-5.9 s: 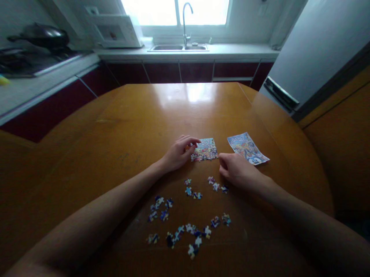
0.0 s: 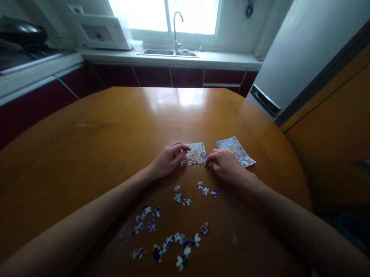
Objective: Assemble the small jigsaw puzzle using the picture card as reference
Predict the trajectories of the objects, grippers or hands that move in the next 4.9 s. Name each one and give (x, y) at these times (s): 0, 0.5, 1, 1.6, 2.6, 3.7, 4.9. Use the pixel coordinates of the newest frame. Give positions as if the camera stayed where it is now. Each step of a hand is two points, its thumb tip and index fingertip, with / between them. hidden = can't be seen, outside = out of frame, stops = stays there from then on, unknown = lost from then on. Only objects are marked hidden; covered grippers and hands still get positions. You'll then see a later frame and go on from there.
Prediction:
pale blue-white jigsaw piece: (179, 238) (179, 238) (179, 238) (179, 238) (180, 243) (207, 169) (206, 168)
left hand: (187, 152)/(191, 152) (188, 158)/(196, 156) (190, 163)/(198, 162) (190, 164)/(198, 161) (189, 157)/(195, 157) stops
right hand: (212, 161)/(206, 167) (209, 168)/(209, 162) (209, 167)/(209, 164) (210, 167)/(210, 165) (185, 246)/(186, 243) (213, 167)/(208, 169) (209, 166)/(208, 168)

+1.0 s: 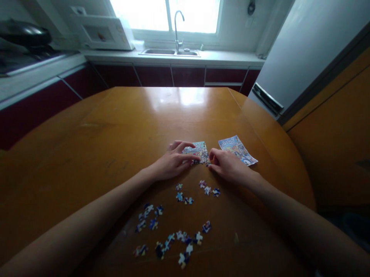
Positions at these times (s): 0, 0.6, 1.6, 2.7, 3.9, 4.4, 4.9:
pale blue-white jigsaw piece: (182, 235) (182, 235) (182, 241) (209, 168) stops
right hand: (211, 166)/(211, 163) (211, 166)/(212, 164) (187, 244)/(188, 241) (214, 166)/(209, 168) (211, 165)/(210, 167) (210, 166)/(212, 169) (210, 168)/(214, 168)

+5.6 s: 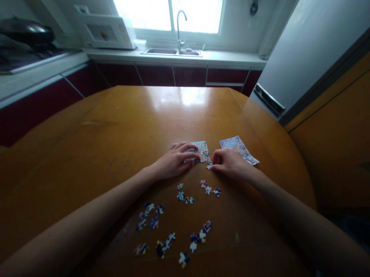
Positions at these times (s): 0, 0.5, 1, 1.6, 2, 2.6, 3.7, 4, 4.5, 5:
right hand: (212, 168)/(214, 166) (211, 166)/(214, 165) (212, 158)/(215, 164) (211, 169)/(216, 168) (211, 167)/(216, 168) (212, 160)/(217, 168) stops

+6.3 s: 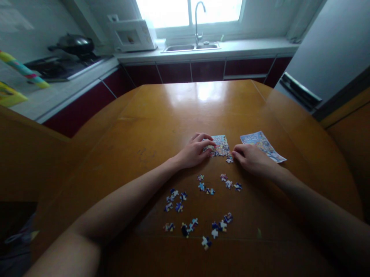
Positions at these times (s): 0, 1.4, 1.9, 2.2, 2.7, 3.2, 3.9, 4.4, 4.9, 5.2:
white and purple jigsaw piece: (170, 199) (170, 199) (170, 199) (170, 199) (196, 179) (226, 158) (212, 212) (208, 209) stops
right hand: (232, 153)/(237, 160) (232, 152)/(237, 160) (200, 183)/(201, 184) (173, 200)/(178, 202) (173, 201)/(172, 204) (225, 154)/(225, 154) (216, 208)/(214, 211) (211, 192)/(209, 197) (231, 152)/(229, 152) (235, 149)/(232, 148)

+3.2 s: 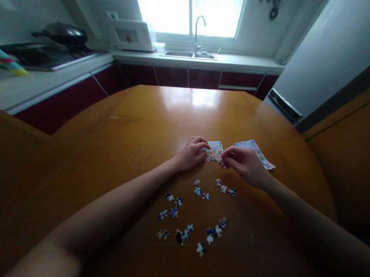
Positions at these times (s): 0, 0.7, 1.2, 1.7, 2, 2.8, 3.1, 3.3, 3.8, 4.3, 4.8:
white and purple jigsaw piece: (223, 164) (208, 218) (203, 215) stops
pink and white jigsaw piece: (219, 182) (219, 182) (219, 182) (219, 182) (219, 182) (219, 182) (218, 182) (222, 177) (231, 166) (227, 167) (226, 168)
right hand: (222, 160)/(222, 159) (211, 213)/(209, 216) (208, 197)/(205, 202) (227, 158)/(225, 157) (231, 155)/(228, 154) (229, 162)/(227, 164) (221, 180)/(217, 184) (222, 182)/(219, 185) (232, 164)/(229, 166) (227, 166)/(227, 168) (227, 167)/(225, 169)

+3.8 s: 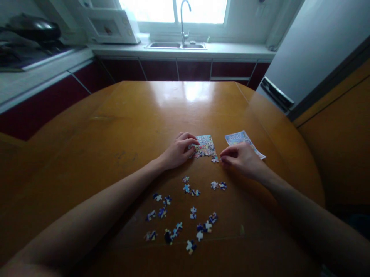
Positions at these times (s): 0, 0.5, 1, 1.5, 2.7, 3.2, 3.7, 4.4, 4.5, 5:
pink and white jigsaw piece: (221, 160) (218, 161) stops
dark purple patterned jigsaw piece: (213, 218) (213, 218) (213, 218) (213, 218) (213, 218) (213, 218) (212, 218) (212, 193) (216, 170) (217, 168)
left hand: (195, 147)/(201, 147) (196, 147)/(201, 147) (195, 147)/(201, 147) (195, 147)/(201, 147) (195, 147)/(200, 147) (200, 155)/(203, 152) (201, 160)/(204, 156) (199, 156)/(204, 155) stops
right hand: (223, 158)/(220, 160) (217, 160)/(217, 162) (218, 162)/(215, 164) (218, 163)/(216, 165) (217, 164)/(216, 166) (216, 161)/(215, 163) (215, 218)/(217, 219) (218, 191)/(215, 197) (221, 170)/(217, 174) (221, 165)/(217, 169)

